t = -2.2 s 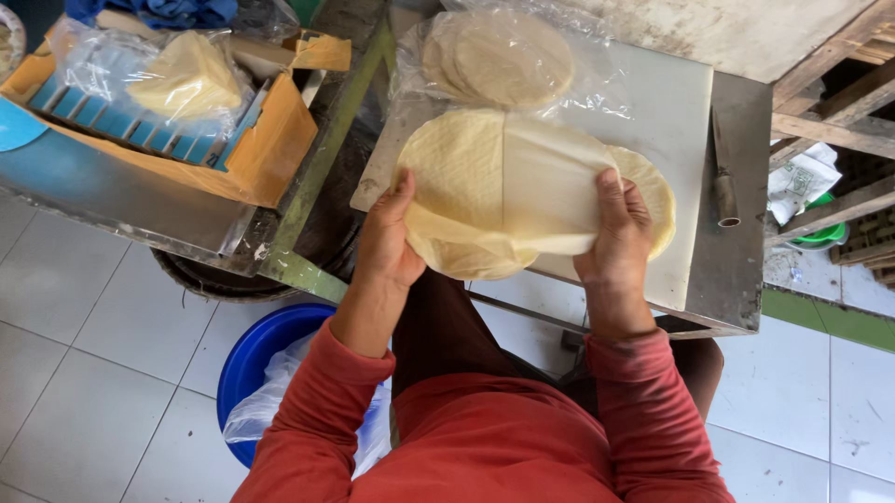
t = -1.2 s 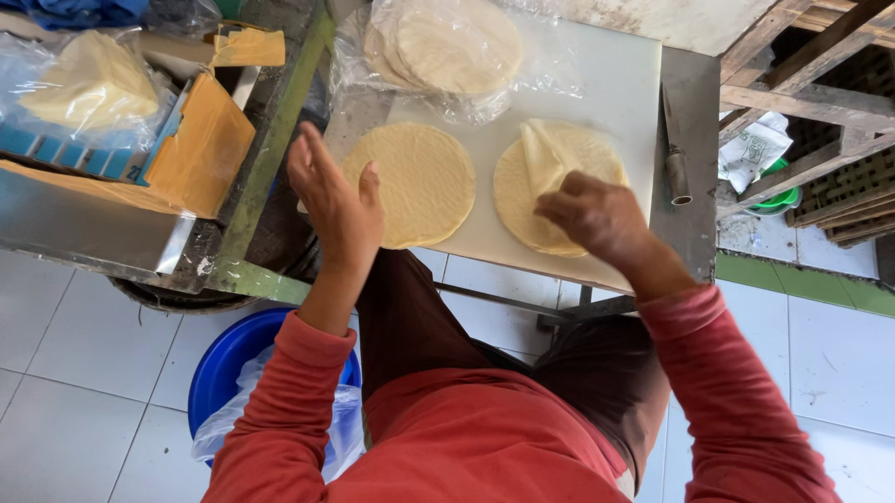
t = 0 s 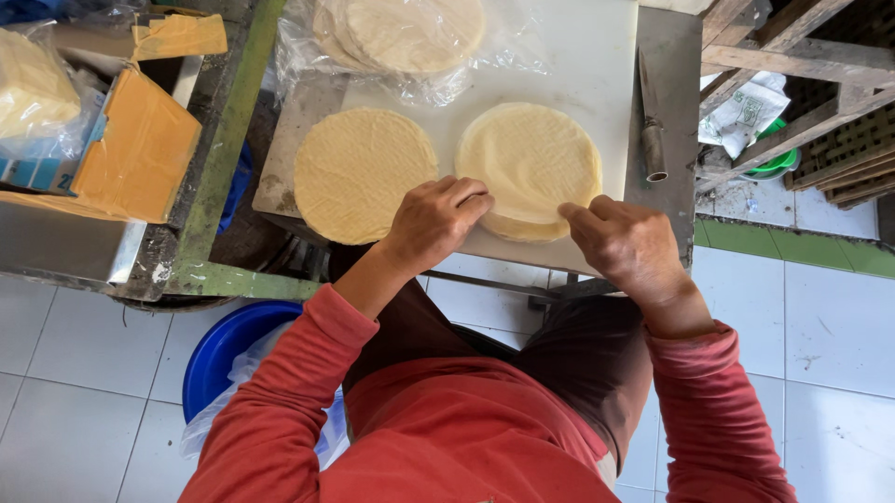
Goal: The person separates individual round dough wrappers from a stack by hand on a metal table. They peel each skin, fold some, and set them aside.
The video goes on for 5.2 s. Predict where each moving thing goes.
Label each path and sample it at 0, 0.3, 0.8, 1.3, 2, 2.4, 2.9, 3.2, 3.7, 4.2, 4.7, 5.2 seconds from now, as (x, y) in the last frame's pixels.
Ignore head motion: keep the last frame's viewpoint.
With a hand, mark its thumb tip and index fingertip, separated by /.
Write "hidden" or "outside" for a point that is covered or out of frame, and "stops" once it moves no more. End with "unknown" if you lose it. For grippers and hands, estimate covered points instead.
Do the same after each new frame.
left hand: (475, 209)/(485, 204) (471, 212)/(483, 209) (479, 220)/(486, 215) (482, 223)/(490, 216) (483, 226)/(489, 217) (482, 226)/(488, 218) (484, 228)/(488, 219) (482, 231)/(486, 223) (487, 235)/(486, 226) (501, 288)/(504, 215) (313, 246)/(298, 231) (281, 219)/(311, 196)
right hand: (576, 219)/(569, 210) (568, 233)/(565, 226) (591, 166)/(602, 161) (596, 158)/(604, 164) (597, 160)/(602, 167) (598, 160)/(608, 169) (598, 163)/(615, 171) (601, 162)/(619, 166) (603, 163)/(611, 167) (517, 212)/(524, 167) (381, 256)/(375, 220) (347, 244)/(347, 234)

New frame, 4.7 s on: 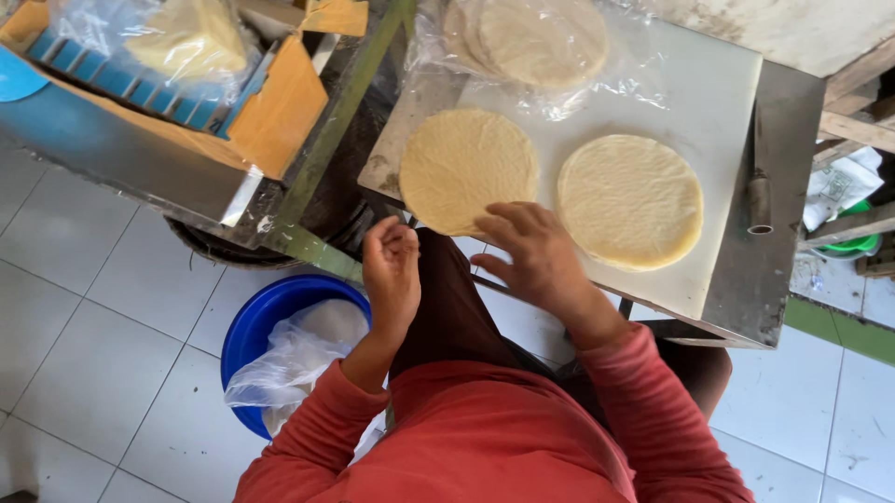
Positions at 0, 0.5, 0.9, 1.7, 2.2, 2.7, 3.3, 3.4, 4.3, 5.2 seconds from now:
stack of round dough wrappers: (468, 170) (464, 175) (468, 210) (451, 192) (450, 175) (446, 179) (499, 163) (483, 166) (509, 164) (509, 164)
thin round dough wrapper: hidden hidden hidden hidden (483, 173) (491, 166) (698, 223) (769, 260) (739, 325) (659, 354)
thin round dough wrapper: hidden hidden hidden hidden hidden hidden (698, 223) (769, 260) (739, 325) (659, 354)
left hand: (411, 235)/(398, 218) (396, 203)/(421, 188) (424, 222)/(436, 193) (449, 228)/(464, 212) (448, 215)/(462, 202) (430, 183)/(451, 170) (451, 131)/(456, 130) (440, 133)/(439, 132) (640, 303)/(670, 307) (640, 313)/(650, 312)
right hand: (480, 257)/(484, 222) (458, 238)/(462, 229) (480, 238)/(483, 227) (471, 222)/(472, 200) (501, 199)/(487, 194) (509, 171)/(507, 176) (815, 222)/(799, 209) (888, 261)/(873, 244) (689, 381)/(688, 351) (692, 390)/(701, 367)

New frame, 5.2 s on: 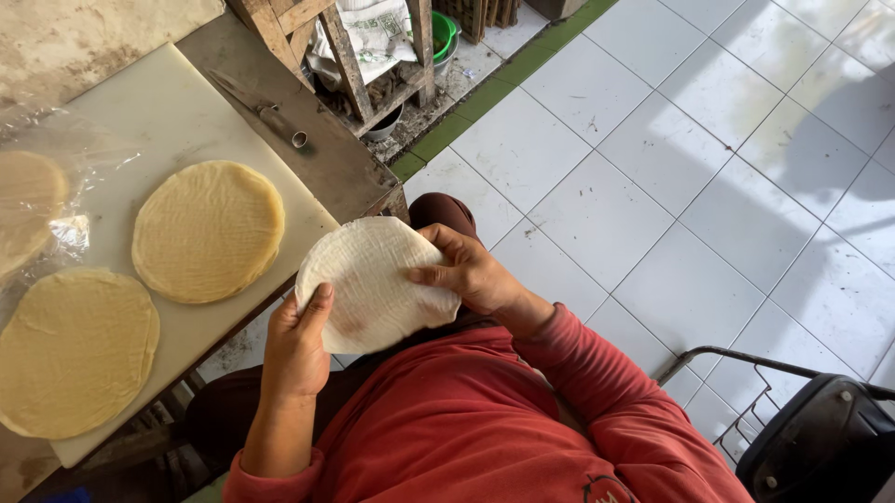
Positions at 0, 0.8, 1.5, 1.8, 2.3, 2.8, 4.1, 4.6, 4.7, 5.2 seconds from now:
thin round dough wrapper: (375, 282) (348, 290) (339, 293) (369, 315) (342, 343) (337, 326) (257, 357) (245, 350) stops
thin round dough wrapper: (375, 282) (348, 290) (339, 293) (369, 319) (341, 347) (334, 328) (255, 359) (245, 350) stops
left hand: (322, 286)/(339, 268) (301, 321)/(316, 304) (382, 337)/(338, 290) (404, 343)/(333, 293) (353, 346)/(312, 309) (340, 351)/(315, 316) (207, 416)/(272, 326) (242, 398)/(251, 327) (266, 379)/(254, 317) (260, 381)/(261, 354)
right hand: (414, 273)/(409, 250) (403, 239)/(402, 229) (372, 298)/(365, 291) (383, 284)/(367, 290) (363, 308)/(344, 305) (356, 322)/(341, 308) (289, 409)/(279, 377) (275, 372)/(281, 361) (269, 396)/(269, 384) (281, 383)/(267, 367)

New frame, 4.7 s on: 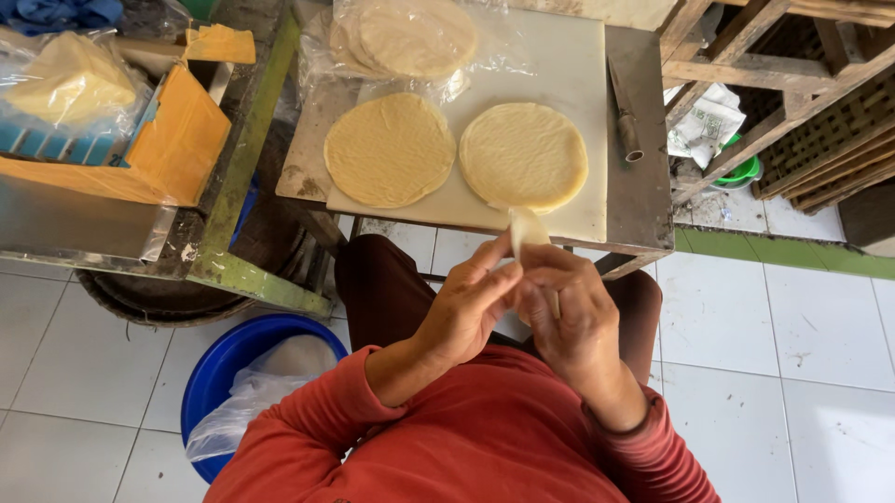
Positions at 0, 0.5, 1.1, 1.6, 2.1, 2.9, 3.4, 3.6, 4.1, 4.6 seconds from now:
thin round dough wrapper: (524, 238) (522, 240) (508, 254) (479, 245) (495, 268) (514, 245) (523, 255) (514, 263) (500, 275) (493, 266)
thin round dough wrapper: (524, 238) (519, 240) (505, 254) (477, 245) (495, 268) (511, 245) (521, 255) (511, 263) (498, 275) (490, 266)
left hand: (512, 267)/(532, 222) (504, 264)/(511, 248) (481, 255)/(487, 248) (478, 263)/(495, 257) (494, 266)/(505, 259) (482, 243)/(477, 236) (483, 260)/(475, 243) (496, 268)/(504, 261) (485, 277)/(497, 275) (498, 280)/(503, 272)
right hand: (519, 281)/(532, 275) (516, 279)/(534, 263) (529, 272)/(532, 240) (508, 286)/(512, 251) (517, 272)/(518, 257) (555, 267)/(546, 252) (548, 261)/(546, 249) (512, 283)/(510, 260) (516, 289)/(506, 261) (505, 294)/(517, 267)

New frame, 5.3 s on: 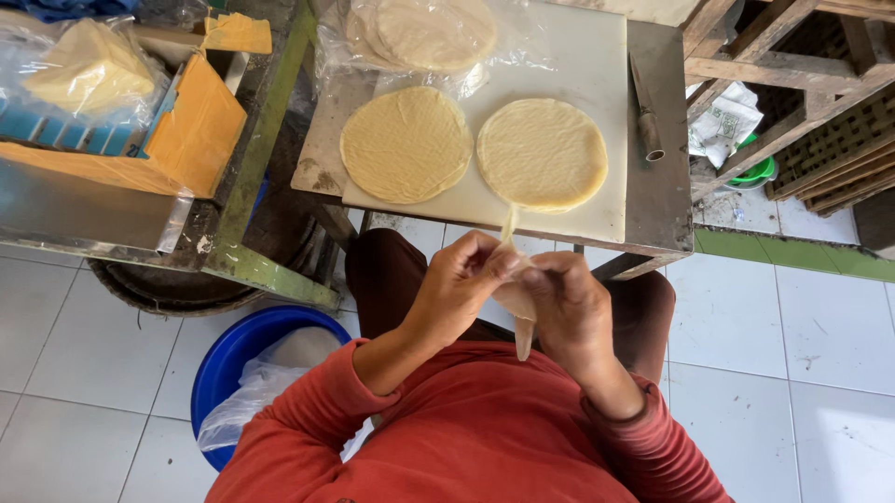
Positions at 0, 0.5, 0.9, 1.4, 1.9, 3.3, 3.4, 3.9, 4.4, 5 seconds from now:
thin round dough wrapper: (516, 282) (524, 252) (517, 283) (521, 269) (534, 275) (558, 279) (563, 276) (585, 270) (603, 137) (620, 65)
thin round dough wrapper: (513, 282) (518, 252) (510, 285) (493, 269) (502, 277) (477, 277) (472, 273) (441, 254) (285, 235) (296, 216)
left hand: (511, 261)/(512, 262) (516, 273)/(511, 268) (506, 275)/(506, 242) (483, 238)/(498, 236) (487, 240)/(500, 251) (438, 221)/(446, 235) (429, 219)/(440, 231) (371, 208)/(380, 217) (252, 200)/(257, 184) (261, 177)/(265, 160)
right hand: (532, 275)/(538, 267) (541, 256)/(534, 246) (538, 255)/(536, 250) (549, 258)/(538, 246) (564, 246)/(556, 248) (603, 233)/(584, 226) (611, 234)/(590, 222) (665, 223)/(650, 224) (614, 90)/(595, 101) outside/(624, 5)

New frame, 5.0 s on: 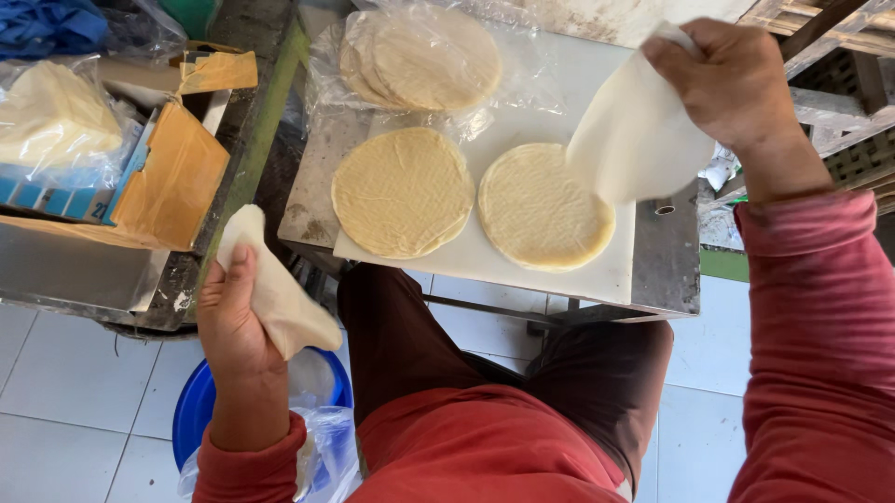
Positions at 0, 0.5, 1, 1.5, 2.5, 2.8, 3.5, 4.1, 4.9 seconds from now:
thin round dough wrapper: (640, 129) (548, 194) (546, 200) (552, 196) (548, 197) (556, 201) (558, 211) stops
thin round dough wrapper: (277, 289) (276, 268) (298, 273) (306, 272) (304, 286) (308, 286) (313, 284) (311, 289) (466, 296)
left hand: (237, 250)/(242, 226) (246, 238)/(252, 217) (258, 240)/(270, 226) (263, 242)/(277, 244) (265, 259)/(277, 260) (264, 258)/(279, 259) (262, 256)/(276, 257) (260, 258)/(275, 261) (485, 250)/(500, 247)
right hand: (654, 49)/(650, 63) (530, 254)/(525, 230) (558, 180)/(561, 174) (515, 217)/(523, 214) (506, 240)/(512, 240) (528, 231)/(531, 228) (609, 199)/(616, 202) (611, 193)/(625, 187) (542, 257)/(499, 237)

